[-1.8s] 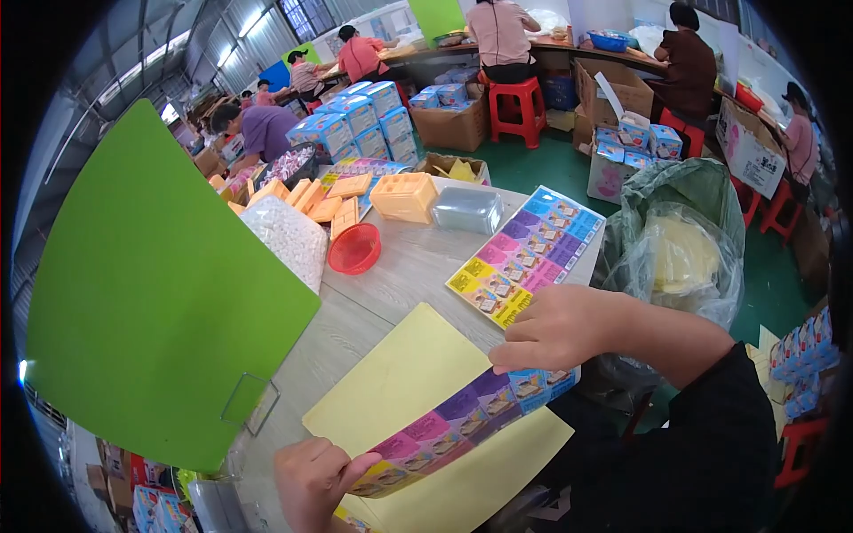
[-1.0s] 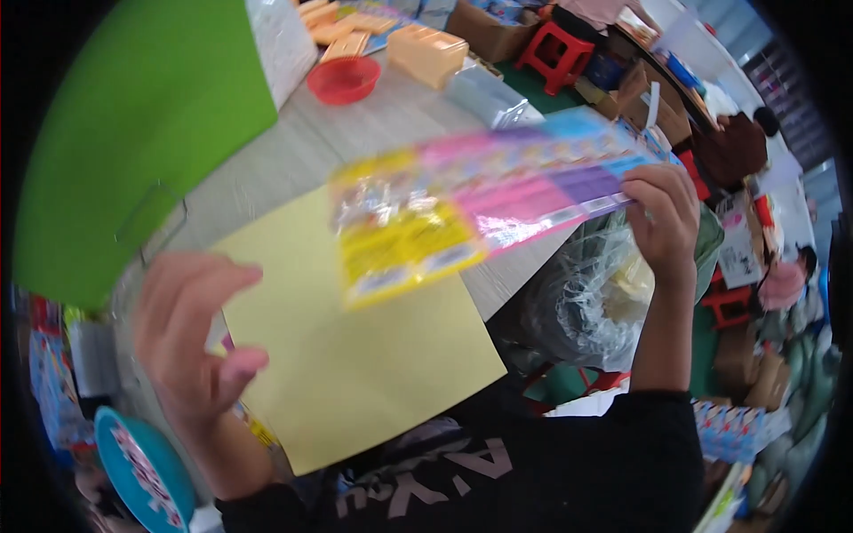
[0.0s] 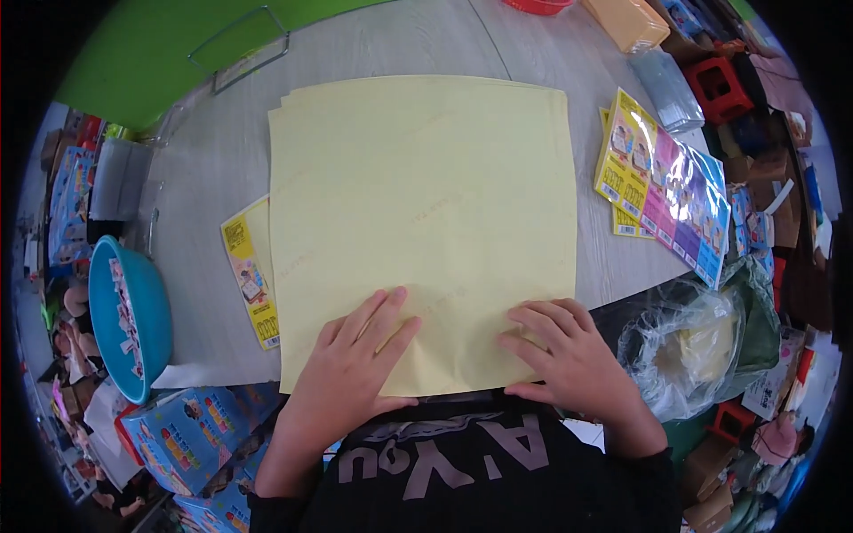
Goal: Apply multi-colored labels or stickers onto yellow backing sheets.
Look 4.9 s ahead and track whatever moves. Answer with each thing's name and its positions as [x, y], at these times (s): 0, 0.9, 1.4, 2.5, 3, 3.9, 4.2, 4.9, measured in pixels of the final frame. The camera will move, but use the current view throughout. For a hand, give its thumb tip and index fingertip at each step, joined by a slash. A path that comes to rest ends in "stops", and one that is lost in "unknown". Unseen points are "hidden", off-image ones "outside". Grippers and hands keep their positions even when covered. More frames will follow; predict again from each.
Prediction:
multi-colored label sheet with yellow backing: [424, 233] [454, 208] [434, 172] [418, 174] [425, 167] [449, 177] [442, 178] [449, 181]
left hand: [411, 402]/[413, 324] [194, 409]/[172, 368] [378, 213]/[384, 177] [399, 231]/[395, 188] [403, 231]/[397, 164] [395, 238]/[388, 166] [393, 236]/[389, 165] [409, 327]/[411, 244]
right hand: [511, 387]/[510, 344] [675, 242]/[662, 247] [554, 108]/[561, 111] [449, 291]/[435, 240] [420, 325]/[398, 255] [529, 347]/[533, 284] [538, 341]/[539, 285] [542, 334]/[544, 284]

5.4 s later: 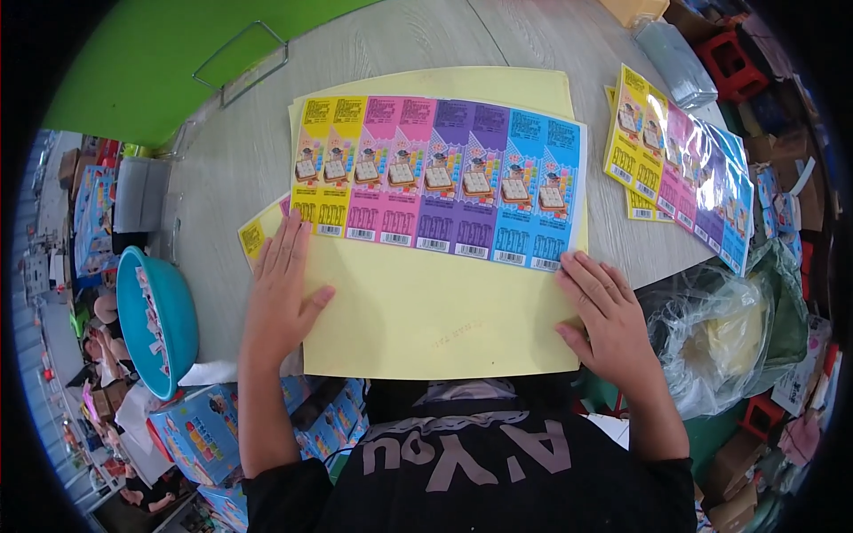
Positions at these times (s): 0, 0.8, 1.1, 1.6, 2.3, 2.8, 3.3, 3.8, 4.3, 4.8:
multi-colored label sheet with yellow backing: [433, 173] [439, 204] [434, 212] [434, 212] [435, 212] [442, 204] [447, 199] [444, 195] [443, 194] [446, 184]
left hand: [332, 286]/[305, 225] [375, 279]/[382, 265] [397, 276]/[406, 249] [393, 275]/[408, 249] [374, 290]/[374, 274] [383, 284]/[389, 263] [370, 298]/[381, 283] [357, 321]/[358, 286] [337, 324]/[330, 284] [338, 319]/[332, 281]
right hand: [560, 326]/[561, 274] [526, 269]/[514, 242] [528, 272]/[515, 257] [529, 271]/[518, 259] [536, 271]/[519, 252] [491, 284]/[472, 275] [483, 282]/[467, 274] [480, 289]/[457, 274] [460, 302]/[446, 275] [391, 354]/[353, 290]

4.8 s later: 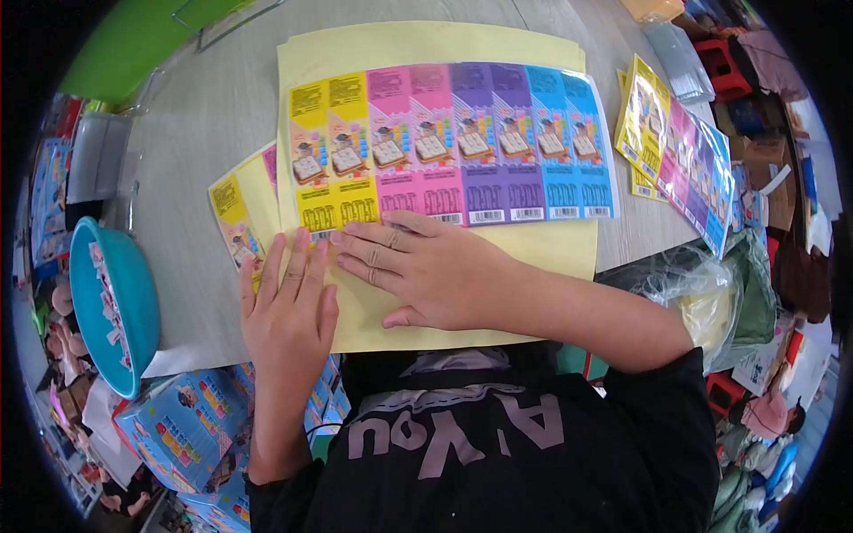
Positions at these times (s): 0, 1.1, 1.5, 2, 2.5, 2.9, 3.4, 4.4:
multi-colored label sheet with yellow backing: [453, 141] [449, 140] [449, 141] [457, 152] [678, 166] [653, 154] [675, 161] [686, 166]
left hand: [323, 288]/[317, 243] [306, 288]/[309, 242] [313, 294]/[312, 248] [321, 303]/[316, 257] [306, 294]/[290, 252] [442, 206]/[455, 152] [606, 142]/[609, 110] [606, 167]/[624, 159]
right hand: [386, 325]/[344, 253] [582, 270]/[594, 205] [594, 242]/[606, 199] [606, 186]/[604, 158] [733, 242]/[725, 235] [710, 228]/[717, 221] [713, 231]/[718, 221] [658, 211]/[668, 190]

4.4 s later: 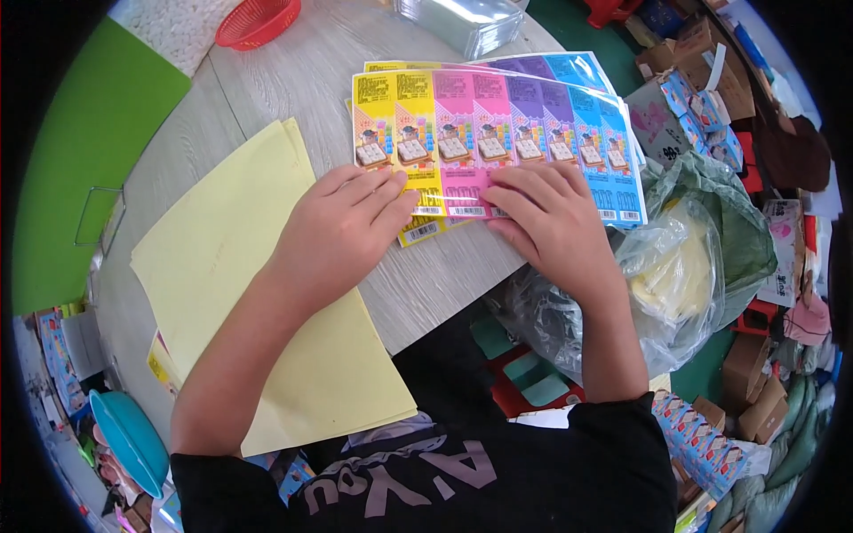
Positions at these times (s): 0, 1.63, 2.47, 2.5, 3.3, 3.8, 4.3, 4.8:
multi-colored label sheet with yellow backing: [413, 65] [413, 65] [506, 177] [507, 178] [532, 211] [652, 227] [654, 248] [583, 237]
multi-colored label sheet with yellow backing: [507, 141] [490, 127] [461, 116] [461, 115] [503, 155] [500, 163] [504, 177] [480, 177]
left hand: [387, 219]/[402, 197] [314, 191]/[340, 158] [316, 186]/[343, 158] [318, 186]/[345, 158] [405, 223]/[423, 186] [412, 230]/[433, 207] [396, 235]/[423, 207] [354, 235]/[380, 211]
right hand: [494, 223]/[492, 191] [626, 188]/[633, 180] [531, 215]/[534, 172] [530, 214]/[532, 172] [571, 225]/[573, 214] [517, 233]/[525, 219] [532, 248]/[527, 234] [612, 243]/[627, 236]

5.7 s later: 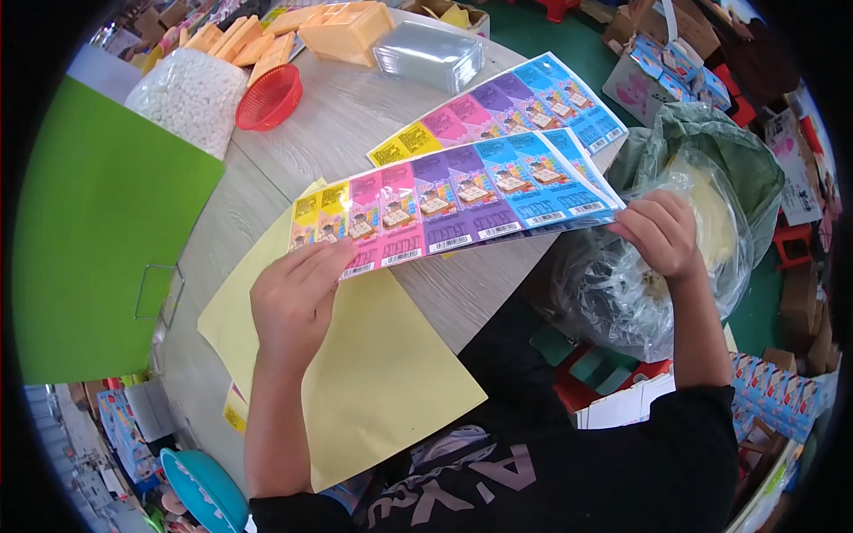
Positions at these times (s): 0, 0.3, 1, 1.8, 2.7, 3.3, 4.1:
multi-colored label sheet with yellow backing: [570, 149] [543, 124] [560, 69] hidden hidden hidden hidden
multi-colored label sheet with yellow backing: [433, 200] [450, 204] [492, 155] [512, 152] [512, 150] [531, 112] [511, 150]
multi-colored label sheet with yellow backing: [500, 115] [500, 115] [500, 115] [500, 115] [500, 115] [469, 31] [474, 80]
left hand: [330, 271]/[349, 249] [362, 278]/[377, 251] [443, 234]/[424, 187] [435, 243]/[425, 203] [447, 233]/[429, 199] [399, 177]/[379, 150] [392, 207]/[389, 187]
right hand: [609, 225]/[622, 215] [618, 209]/[623, 198] [638, 122]/[633, 114] [600, 95]/[598, 108] [606, 101]/[599, 103] [681, 104]/[679, 71] [627, 141]/[619, 119]

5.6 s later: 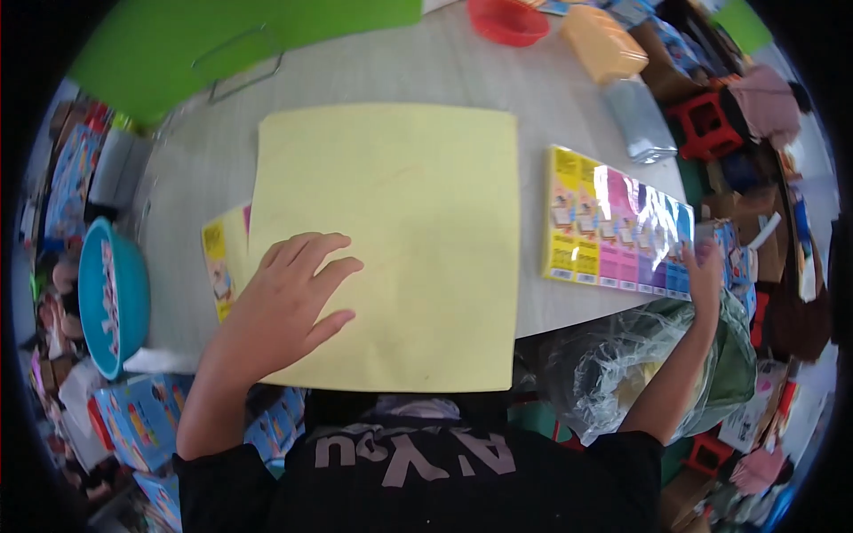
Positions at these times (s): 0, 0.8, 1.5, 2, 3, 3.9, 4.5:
multi-colored label sheet with yellow backing: [620, 227] [602, 222] stops
multi-colored label sheet with yellow backing: [386, 240] [356, 253] [356, 215] [428, 218] [411, 220] stops
left hand: [348, 312]/[353, 267] [316, 390]/[308, 350] [248, 275]/[207, 242] [315, 253]/[313, 202] [333, 268]/[344, 218] [335, 276]/[336, 214] [330, 282]/[338, 212]
right hand: [691, 248]/[700, 240] [461, 396]/[455, 360] [547, 249]/[552, 260] [523, 160]/[531, 170] [424, 273]/[410, 244] [401, 370]/[386, 295] [472, 372]/[476, 302]

